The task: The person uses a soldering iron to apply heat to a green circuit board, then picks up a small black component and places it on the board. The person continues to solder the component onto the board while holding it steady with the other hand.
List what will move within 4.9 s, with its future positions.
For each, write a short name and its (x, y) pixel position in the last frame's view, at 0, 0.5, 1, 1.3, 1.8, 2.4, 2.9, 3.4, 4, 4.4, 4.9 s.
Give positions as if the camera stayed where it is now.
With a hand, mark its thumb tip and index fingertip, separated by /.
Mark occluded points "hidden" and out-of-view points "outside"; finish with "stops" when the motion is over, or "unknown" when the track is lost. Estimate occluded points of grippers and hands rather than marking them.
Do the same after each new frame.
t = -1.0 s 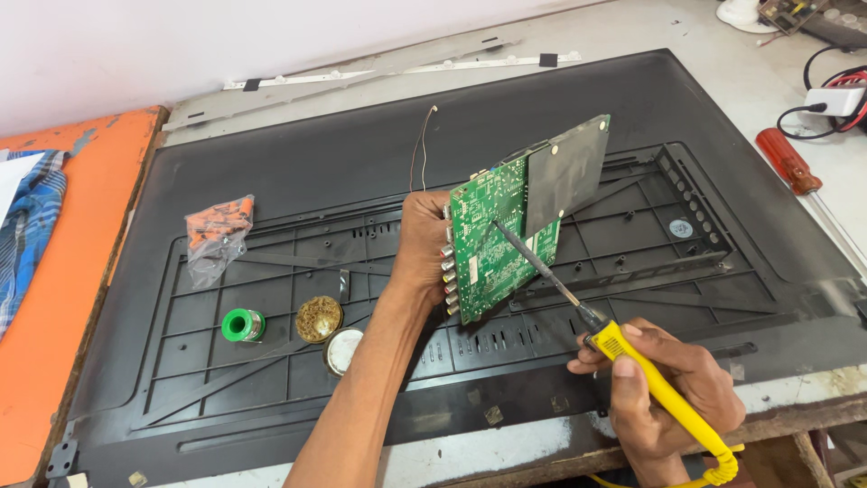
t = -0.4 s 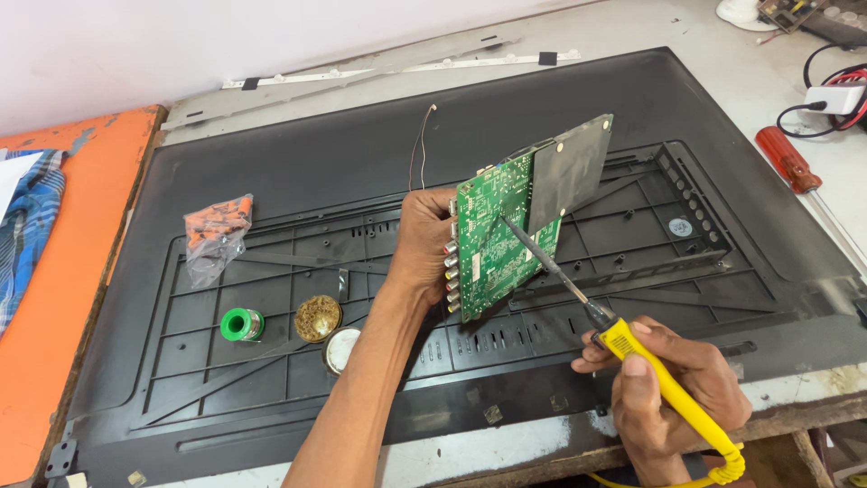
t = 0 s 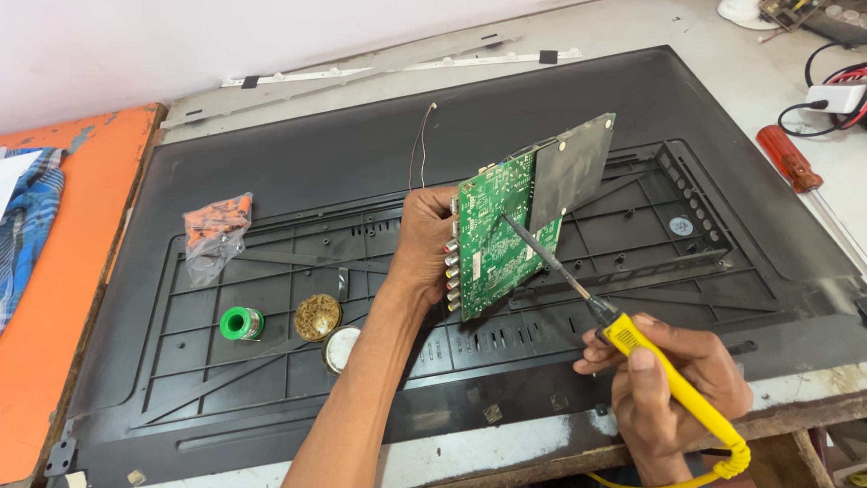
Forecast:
yellow soldering iron: (631, 339) (637, 331) (631, 332) (630, 332) (635, 333) (638, 330) (645, 328) (641, 329) (466, 384) (464, 411) (389, 409)
green circuit board: (524, 217) (525, 218) (521, 218) (521, 216) (527, 219) (528, 215) (499, 199) (506, 222) stops
small black capacitor: hidden hidden hidden hidden hidden hidden hidden (389, 221) (265, 167) (312, 184) (306, 199)
left hand: (489, 205)/(494, 210) (491, 213)/(497, 189) (482, 215)/(490, 211) (484, 218)/(494, 200) (492, 209)/(500, 187) (493, 204)/(499, 186) (443, 176)/(461, 172) (387, 218)/(391, 211) (264, 174)/(261, 144) (304, 185)/(306, 170) (301, 201)/(305, 184)
right hand: (647, 345)/(641, 332) (652, 337)/(642, 320) (643, 338)/(637, 326) (643, 338)/(636, 327) (648, 341)/(643, 327) (649, 337)/(646, 320) (660, 335)/(660, 318) (654, 337)/(661, 322) (475, 387)/(475, 361) (473, 416)/(475, 391) (394, 412)/(393, 387)

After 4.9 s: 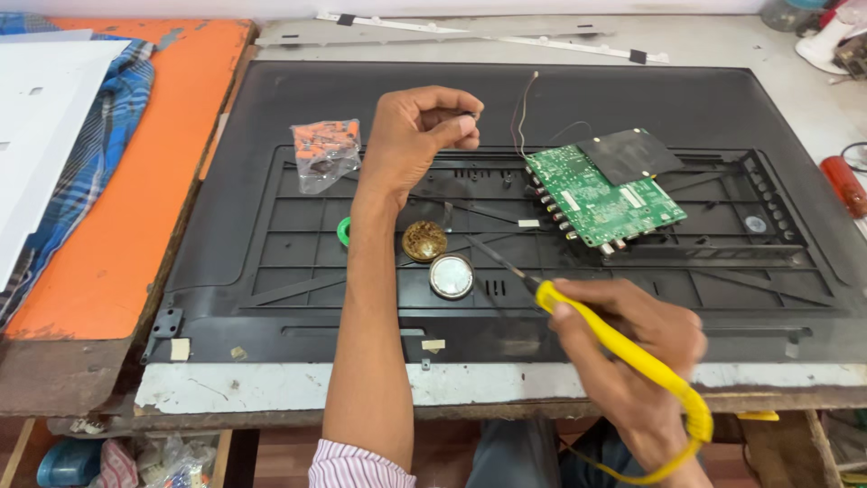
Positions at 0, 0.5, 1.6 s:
yellow soldering iron: (561, 304) (514, 283) (685, 275)
small black capacitor: (474, 119) (500, 124) (511, 128)
left hand: (470, 120)/(477, 105) (493, 125)/(504, 109) (508, 129)/(511, 110)
right hand: (566, 307)/(568, 284) (515, 286)/(515, 267) (713, 278)/(700, 270)

